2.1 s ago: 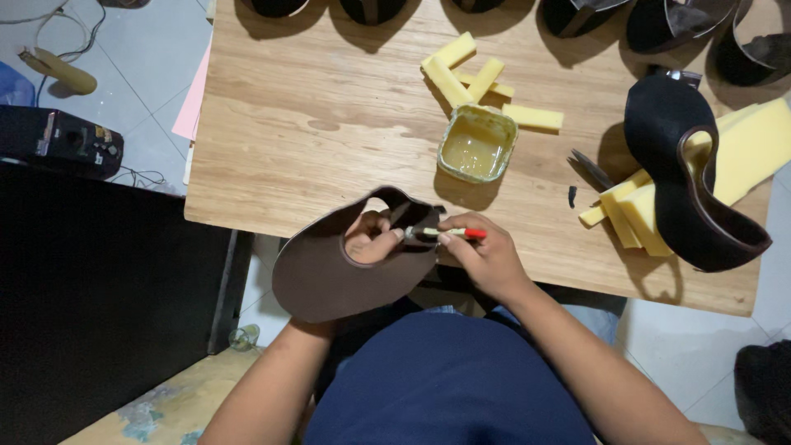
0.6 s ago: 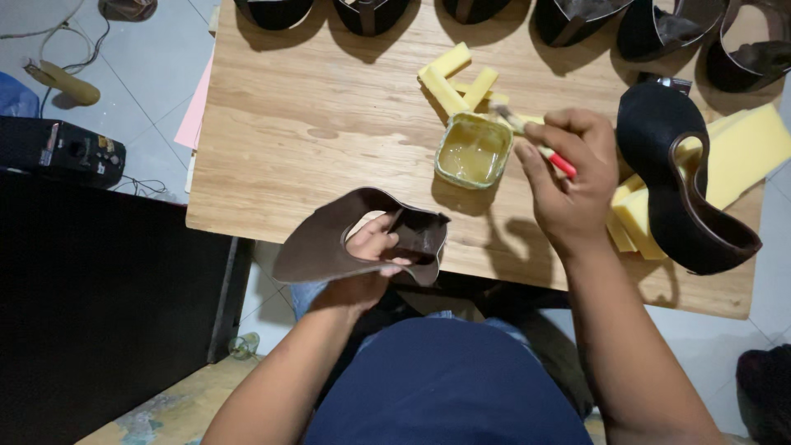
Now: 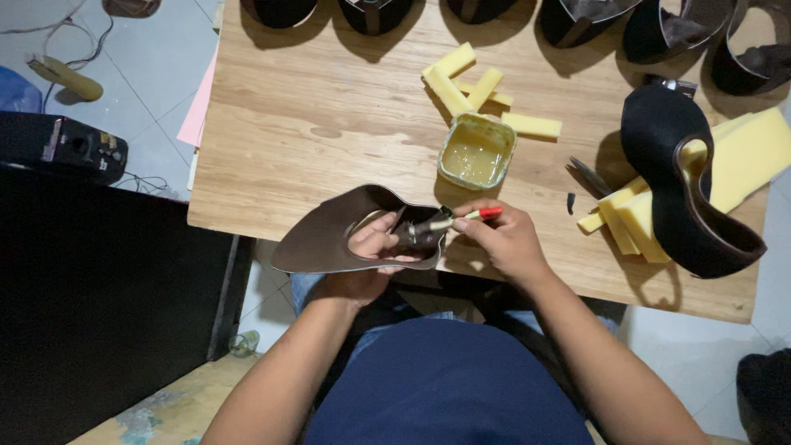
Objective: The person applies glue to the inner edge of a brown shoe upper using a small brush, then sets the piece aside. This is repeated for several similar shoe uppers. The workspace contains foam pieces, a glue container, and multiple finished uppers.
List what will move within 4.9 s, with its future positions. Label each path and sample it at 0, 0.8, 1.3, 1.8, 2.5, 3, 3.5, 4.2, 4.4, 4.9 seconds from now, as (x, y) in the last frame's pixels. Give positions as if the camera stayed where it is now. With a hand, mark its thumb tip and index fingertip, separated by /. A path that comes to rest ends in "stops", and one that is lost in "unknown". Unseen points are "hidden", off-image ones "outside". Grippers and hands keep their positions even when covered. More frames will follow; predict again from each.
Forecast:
brown shoe upper: (346, 235) (361, 252) (360, 255) (364, 267) (353, 233) (350, 241) (348, 256) stops
small glue brush with red-tipped handle: (455, 221) (445, 213) (448, 229) (484, 212) (488, 201) (462, 222) (455, 234) (444, 230) (447, 233) (448, 237)
left hand: (394, 237)/(406, 212) (406, 247)/(422, 219) (404, 246)/(414, 213) (401, 245)/(411, 215) (403, 228)/(412, 208) (402, 230)/(404, 228) (399, 237)/(398, 235) (406, 242)/(406, 215) (397, 233)/(397, 227) (396, 236)/(396, 234)
right hand: (461, 225)/(456, 218) (442, 217)/(444, 207) (448, 232)/(446, 224) (490, 212)/(488, 207) (499, 199)/(496, 189) (465, 220)/(464, 215) (458, 237)/(457, 229) (446, 236)/(445, 226) (448, 241)/(445, 229) (446, 247)/(446, 233)

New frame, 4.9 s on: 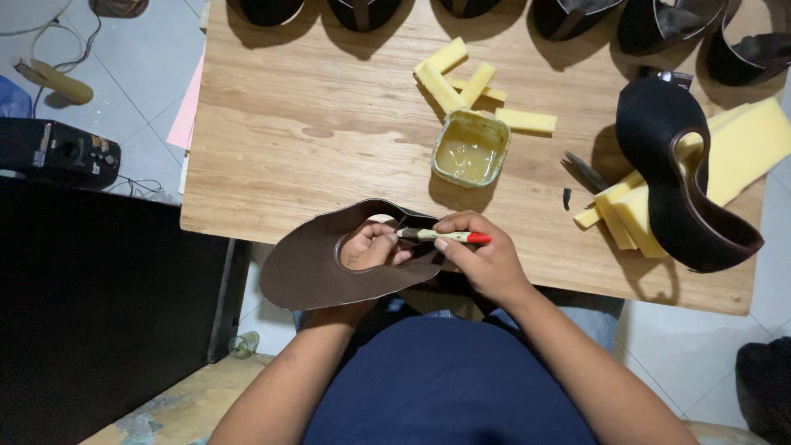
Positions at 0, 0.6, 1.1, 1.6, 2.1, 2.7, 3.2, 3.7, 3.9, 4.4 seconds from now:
brown shoe upper: (341, 260) (343, 268) (351, 308) (359, 331) (360, 249) (364, 245) (369, 191) (369, 186) (362, 186) (356, 189)
small glue brush with red-tipped handle: (444, 236) (472, 263) (497, 282) (492, 298) (473, 263) (516, 187) (501, 189) (438, 246) (424, 237) (428, 251)
left hand: (392, 235)/(392, 233) (397, 239)/(402, 235) (418, 285)/(410, 261) (412, 266)/(417, 252) (409, 238)/(412, 232) (404, 237)/(404, 239) (384, 209)/(383, 216) stops
right hand: (442, 246)/(442, 232) (465, 270)/(466, 262) (493, 300)/(497, 287) (478, 301)/(482, 290) (472, 269)/(471, 258) (509, 197)/(515, 187) (495, 199)/(495, 193) (430, 257)/(432, 248) (420, 252)/(416, 238) (430, 263)/(430, 255)

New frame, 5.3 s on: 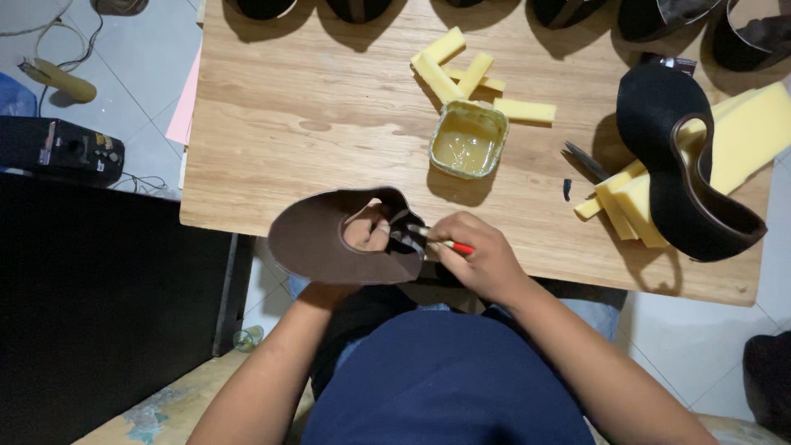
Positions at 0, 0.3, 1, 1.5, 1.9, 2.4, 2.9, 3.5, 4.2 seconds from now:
brown shoe upper: (345, 239) (348, 268) (356, 269) (351, 250) (360, 229) (357, 217) (353, 218) (335, 227) (340, 252)
small glue brush with red-tipped handle: (441, 240) (449, 236) (441, 229) (450, 238) (451, 248) (440, 238) (439, 227) (432, 241) (452, 276)
left hand: (386, 226)/(383, 209) (402, 247)/(391, 205) (401, 230)/(399, 199) (392, 228)/(390, 201) (394, 222)/(395, 212) (388, 214)/(390, 212) (382, 210)/(392, 216) (372, 215)/(384, 222) (386, 237)/(400, 232)
right hand: (436, 251)/(435, 244) (444, 244)/(441, 237) (430, 232)/(426, 223) (449, 249)/(445, 243) (445, 257)/(445, 248) (435, 246)/(430, 234) (427, 231)/(430, 222) (425, 248)/(424, 241) (450, 291)/(447, 282)

